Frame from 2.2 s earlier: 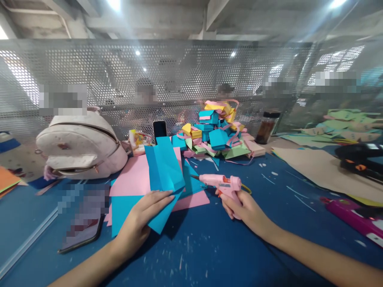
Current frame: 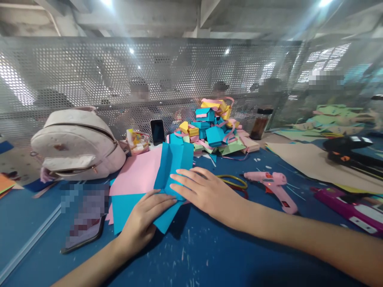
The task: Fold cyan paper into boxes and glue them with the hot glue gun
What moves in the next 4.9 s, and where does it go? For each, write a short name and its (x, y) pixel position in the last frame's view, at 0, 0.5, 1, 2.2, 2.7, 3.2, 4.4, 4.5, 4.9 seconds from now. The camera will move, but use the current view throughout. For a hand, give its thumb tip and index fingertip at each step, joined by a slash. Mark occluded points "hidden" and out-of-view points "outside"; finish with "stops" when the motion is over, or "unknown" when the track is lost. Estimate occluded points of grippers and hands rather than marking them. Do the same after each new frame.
partly folded cyan paper box: (172, 180) (177, 183) (173, 189) (180, 188) (183, 183) (184, 183) (183, 188) stops
left hand: (149, 223)/(178, 200) (158, 215)/(179, 202) (151, 199)/(151, 176) (161, 207)/(174, 187) (169, 216)/(177, 190) (170, 217)/(178, 192) (170, 219)/(182, 193) stops
right hand: (186, 194)/(174, 189) (192, 189)/(195, 193) (190, 199)/(190, 200) (184, 191)/(185, 191) (184, 186)/(183, 187) (186, 183)/(185, 185) (183, 192)/(187, 195) stops

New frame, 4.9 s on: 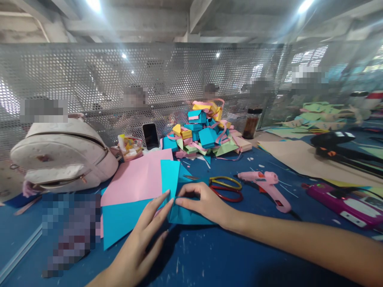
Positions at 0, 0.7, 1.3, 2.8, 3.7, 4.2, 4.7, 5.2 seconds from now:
partly folded cyan paper box: (174, 197) (170, 207) (170, 212) (169, 210) (167, 216) stops
left hand: (162, 230)/(173, 203) (167, 231)/(158, 241) (163, 235)/(160, 250) (152, 228)/(154, 239) (163, 237)/(161, 251) (163, 236)/(163, 250) (161, 234)/(161, 250) (164, 234)/(159, 246)
right hand: (174, 200)/(178, 204) (172, 210)/(174, 211) (173, 220)/(173, 220) (172, 217)/(174, 218) (172, 234)/(169, 234) stops

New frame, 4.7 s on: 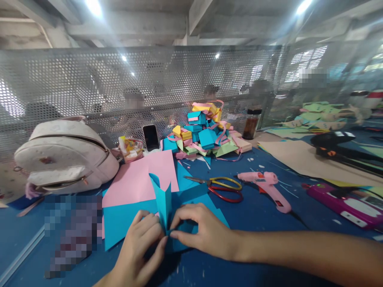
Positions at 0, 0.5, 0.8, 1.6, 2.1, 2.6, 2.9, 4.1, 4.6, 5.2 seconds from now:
left hand: (162, 235)/(161, 250) (164, 235)/(159, 246) (158, 230)/(158, 242) (158, 225)/(159, 236) (163, 230)/(162, 239) (163, 233)/(163, 246) (159, 234)/(161, 249) (151, 225)/(149, 247) (151, 223)/(155, 234) (156, 223)/(160, 229)
right hand: (172, 234)/(169, 234) (172, 235)/(170, 235) (172, 238)/(171, 236) (172, 236)/(169, 235) (173, 230)/(169, 230) (172, 234)/(169, 234) (172, 232)/(169, 232) (172, 227)/(170, 227) (173, 227)/(171, 227) (173, 223)/(172, 224)

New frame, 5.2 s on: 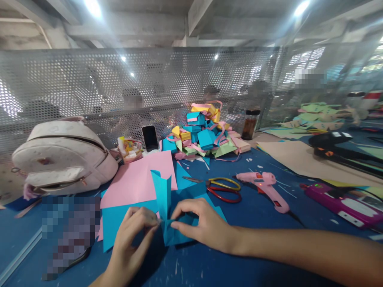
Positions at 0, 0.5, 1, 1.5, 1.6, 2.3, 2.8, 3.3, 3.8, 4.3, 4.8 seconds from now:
left hand: (155, 224)/(158, 230) (150, 225)/(148, 241) (155, 227)/(163, 228) (162, 234)/(161, 247) (162, 234)/(161, 249) (158, 232)/(159, 249) (162, 235)/(161, 251) (160, 235)/(159, 253) (165, 240)/(165, 249) (164, 237)/(171, 243) (162, 238)/(163, 252)
right hand: (172, 224)/(171, 225) (171, 224)/(171, 224) (172, 222)/(170, 223) (171, 234)/(169, 234) (171, 237)/(168, 237) (174, 217)/(174, 219) (173, 226)/(171, 228) (172, 225)/(172, 226) (174, 246)/(173, 245) stops

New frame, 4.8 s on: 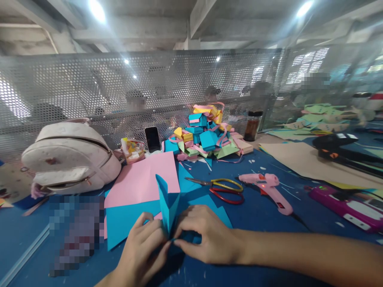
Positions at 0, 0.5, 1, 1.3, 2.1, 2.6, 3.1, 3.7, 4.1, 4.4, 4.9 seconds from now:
partly folded cyan paper box: (170, 218) (167, 219) (170, 215) (171, 208) (172, 208) (171, 208) (171, 208) (171, 208) (170, 211) (171, 213) (170, 215)
left hand: (165, 237)/(166, 250) (158, 236)/(161, 253) (160, 234)/(165, 245) (165, 237)/(167, 245) (164, 239)/(161, 251) (169, 238)/(174, 244) (163, 240)/(160, 258) (160, 241)/(157, 255) (166, 236)/(159, 248) (168, 240)/(165, 254) (165, 240)/(166, 258)
right hand: (176, 243)/(174, 242) (176, 242)/(177, 242) (177, 229)/(179, 230) (178, 217)/(179, 219) (178, 216)/(178, 218) (177, 217)/(178, 218) (178, 216)/(179, 218) (178, 216)/(179, 218) (177, 221)/(177, 222) (177, 230)/(175, 231) (176, 233)/(175, 233)

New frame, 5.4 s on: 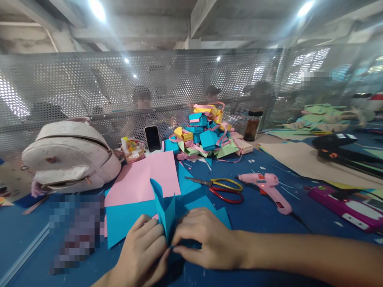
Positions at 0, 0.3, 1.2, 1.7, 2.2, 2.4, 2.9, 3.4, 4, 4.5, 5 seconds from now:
partly folded cyan paper box: (168, 220) (169, 220) (169, 220) (171, 220) (170, 219) (170, 219) (170, 215) (168, 213) (169, 211) (175, 201) (179, 200)
left hand: (164, 244)/(167, 257) (165, 244)/(171, 255) (167, 243)/(171, 253) (169, 244)/(166, 259) (171, 245)/(169, 257) (168, 244)/(171, 257) (169, 243)/(169, 256) (155, 222)/(152, 241) (156, 224)/(154, 241) (156, 223)/(156, 203) (161, 222)/(158, 198)
right hand: (175, 251)/(174, 249) (174, 252)/(173, 249) (175, 252)/(175, 247) (176, 252)/(173, 248) (176, 249)/(175, 245) (176, 248)/(174, 245) (175, 241)/(174, 241) (175, 227)/(171, 223) (176, 221)/(172, 220) (182, 199)/(174, 201) (180, 216)/(165, 195)

